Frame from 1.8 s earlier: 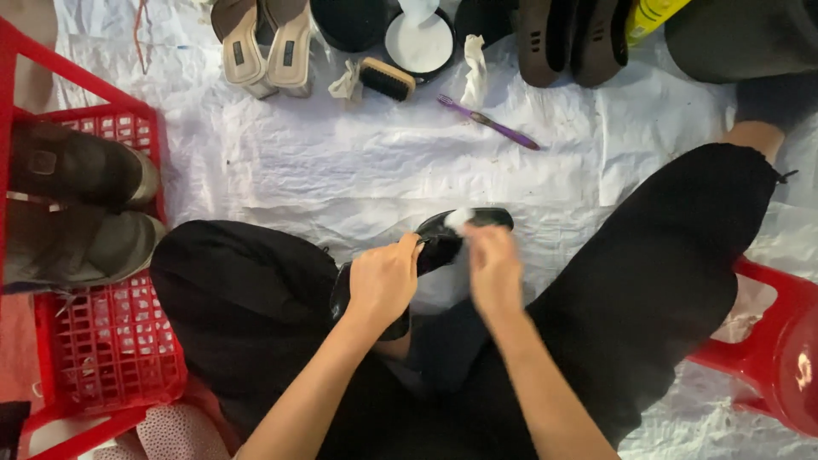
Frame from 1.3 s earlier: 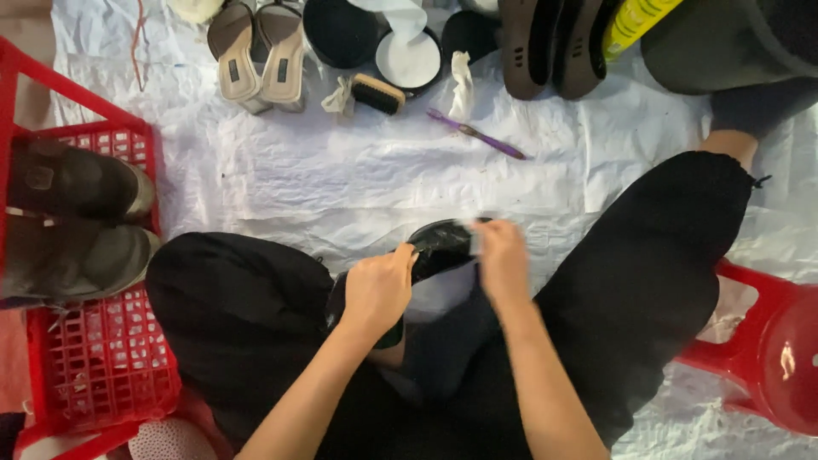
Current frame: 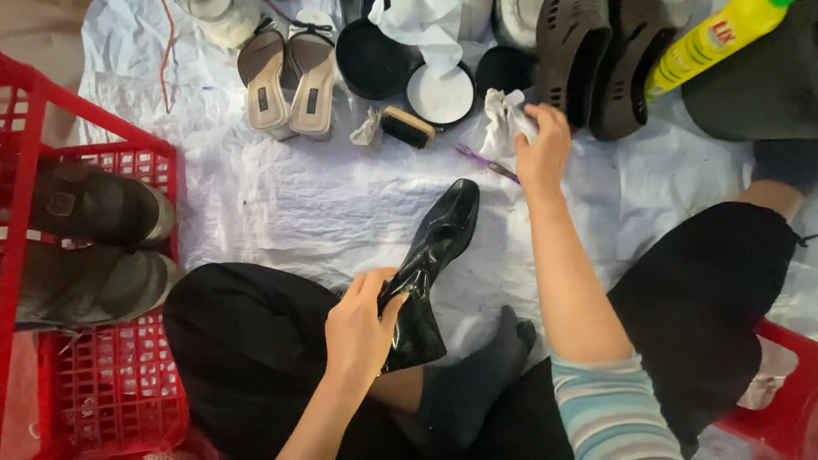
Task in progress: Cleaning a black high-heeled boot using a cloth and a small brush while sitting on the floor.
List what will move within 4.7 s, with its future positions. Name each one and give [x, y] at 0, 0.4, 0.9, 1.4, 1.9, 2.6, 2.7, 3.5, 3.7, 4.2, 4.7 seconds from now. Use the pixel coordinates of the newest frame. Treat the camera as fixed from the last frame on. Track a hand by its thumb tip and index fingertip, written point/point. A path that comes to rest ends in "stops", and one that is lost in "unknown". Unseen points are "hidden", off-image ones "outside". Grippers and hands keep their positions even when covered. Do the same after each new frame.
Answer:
black high-heeled boot: [419, 271] [427, 280] [451, 291] [434, 327] [417, 328] [358, 337] [357, 335] [369, 326] [369, 331] [356, 346] [380, 339]
white wiping cloth: [520, 118] [522, 138] stops
left hand: [400, 301]/[393, 274] [407, 293]/[403, 284] [407, 310]/[424, 299] [379, 306]/[422, 300] [326, 348]/[392, 328] [266, 362]/[266, 362] [263, 365]/[262, 367] [315, 346]/[278, 318] [339, 349]/[305, 345] [319, 365]/[302, 367] [384, 338]/[355, 308]
right hand: [526, 139]/[531, 110] [464, 293]/[472, 285] [431, 389]/[462, 304] [397, 451]/[383, 404] [380, 437]/[373, 389] [377, 334]/[386, 286] [377, 333]/[387, 285] [380, 331]/[389, 286] [389, 322]/[395, 279] [367, 288]/[380, 243] [371, 288]/[384, 244]

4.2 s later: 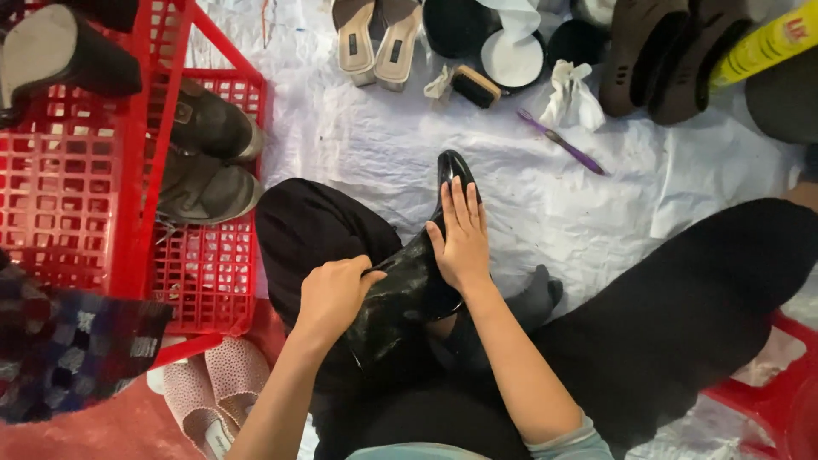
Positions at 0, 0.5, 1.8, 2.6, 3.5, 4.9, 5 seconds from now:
black high-heeled boot: [412, 271] [431, 269] [444, 241] [439, 237] [444, 242] [417, 365] [467, 425]
white wiping cloth: [585, 98] [585, 98] [484, 235] [449, 170] [439, 166] outside outside
left hand: [380, 279]/[364, 280] [434, 270]/[413, 239] [442, 257]/[432, 240] [440, 258]/[427, 243] [442, 259]/[429, 241] [407, 379]/[398, 346] [453, 444]/[442, 404]
right hand: [425, 225]/[442, 185] [429, 225]/[446, 187] [491, 239]/[496, 225] [458, 184]/[450, 179] [451, 178]/[439, 172] outside outside

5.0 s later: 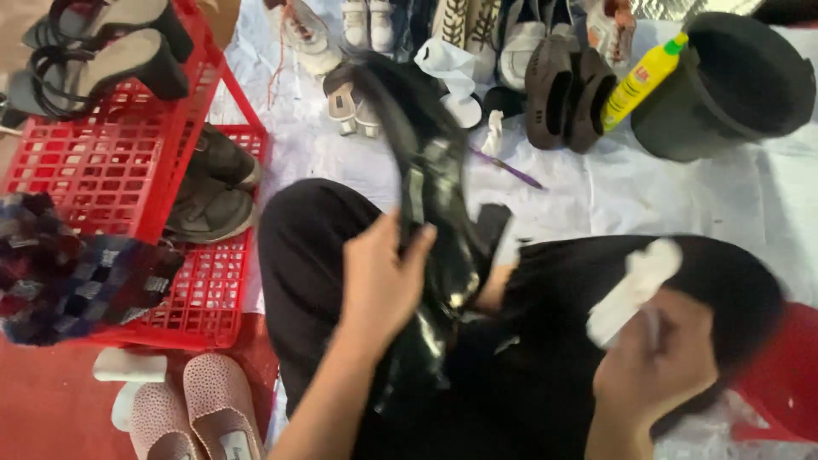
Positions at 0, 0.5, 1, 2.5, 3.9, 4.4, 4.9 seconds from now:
black high-heeled boot: [435, 224] [443, 250] [443, 272] [435, 222] [421, 219] [423, 226] [422, 212]
white wiping cloth: [633, 291] [546, 241] [515, 253] [454, 241] [430, 223] [418, 189] [423, 233]
left hand: [427, 234]/[419, 215] [440, 238]/[435, 233] [441, 255]/[438, 258] [440, 247]/[425, 214] [435, 254]/[414, 222] [420, 255]/[408, 221] [417, 251]/[409, 215]
right hand: [634, 311]/[643, 294] [546, 243]/[553, 237] [516, 246]/[518, 242] [462, 252]/[456, 244] [435, 229]/[436, 225] [428, 189]/[421, 179] [429, 230]/[427, 226]

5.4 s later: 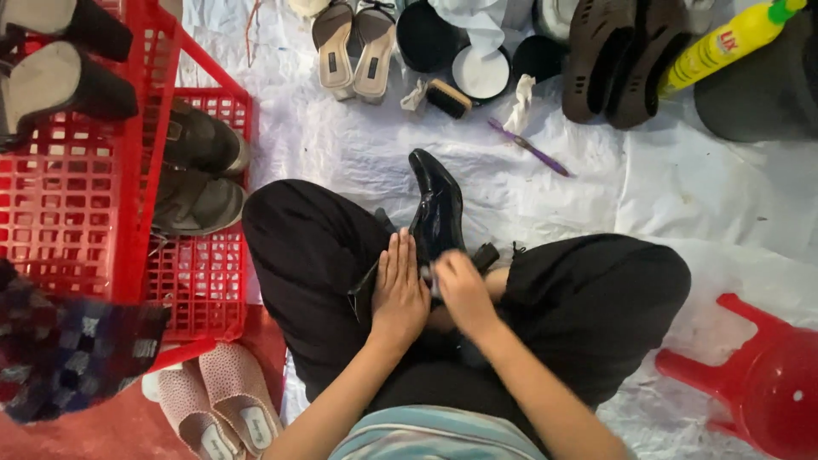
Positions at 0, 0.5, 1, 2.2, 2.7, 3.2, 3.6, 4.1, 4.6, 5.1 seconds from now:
white wiping cloth: [431, 279] [438, 186] [457, 281] [459, 277] [458, 276] [456, 278] [463, 219] [458, 238] [440, 204] [436, 196]
left hand: [422, 280]/[412, 238] [420, 281]/[422, 239] [421, 277]/[421, 238] [444, 224]/[423, 199] [451, 230]/[437, 198] [452, 235]/[444, 196] [448, 266]/[428, 220] [448, 278]/[428, 237] [448, 278]/[428, 238] [453, 291]/[431, 237]
right hand: [438, 271]/[436, 268] [447, 185]/[443, 184] [467, 275]/[458, 275] [469, 272]/[460, 268] [469, 272]/[460, 268] [465, 275]/[457, 272] [471, 210]/[467, 206] [460, 229]/[460, 230] [445, 199]/[446, 199] [444, 197]/[441, 192]

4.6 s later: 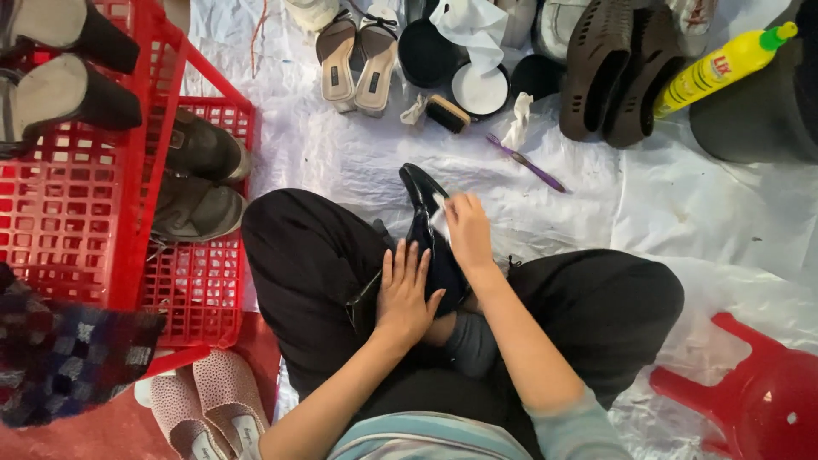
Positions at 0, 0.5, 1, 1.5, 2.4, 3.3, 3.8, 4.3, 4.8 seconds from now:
black high-heeled boot: [428, 240] [423, 240] [423, 240] [426, 241] [431, 243] [437, 244] [431, 242] [425, 221] [422, 222]
white wiping cloth: [441, 216] [438, 207] [408, 179] [413, 171] [463, 252] [505, 247] [474, 276] [508, 248] [480, 223]
left hand: [448, 291]/[428, 250] [452, 304]/[431, 250] [451, 307]/[432, 251] [451, 309]/[437, 252] [452, 307]/[437, 253] [453, 328]/[453, 270] [452, 288]/[464, 260] [441, 251]/[456, 222] [442, 233]/[444, 198]
right hand: [446, 211]/[447, 211] [445, 209]/[442, 204] [402, 174]/[411, 173] [411, 168]/[416, 165] [463, 252]/[460, 248] [503, 244]/[501, 236] [471, 271]/[469, 265] [504, 240]/[504, 229] [477, 213]/[478, 207]

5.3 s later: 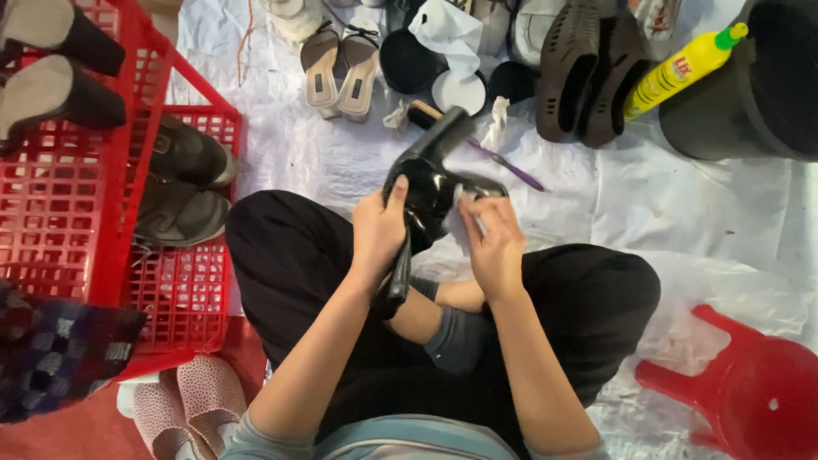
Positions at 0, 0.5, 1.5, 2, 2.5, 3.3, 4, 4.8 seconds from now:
black high-heeled boot: [422, 202] [421, 211] [404, 231] [423, 238] [435, 236] [432, 236] [447, 240] [447, 243]
white wiping cloth: [460, 207] [495, 204] [521, 227] [515, 227] [510, 236] [488, 264] [454, 205] [457, 183]
left hand: [404, 179]/[406, 214] [395, 206]/[399, 244] [448, 244]/[453, 235] [450, 282]/[469, 258] [455, 279]/[424, 223] [448, 270]/[439, 257] [470, 277]/[449, 264] [461, 268]/[441, 256]
right hand: [461, 210]/[459, 208] [502, 200]/[505, 199] [529, 212]/[530, 206] [526, 209]/[527, 206] [517, 216]/[519, 214] [494, 250]/[494, 236] [456, 203]/[456, 199] [458, 186]/[457, 182]

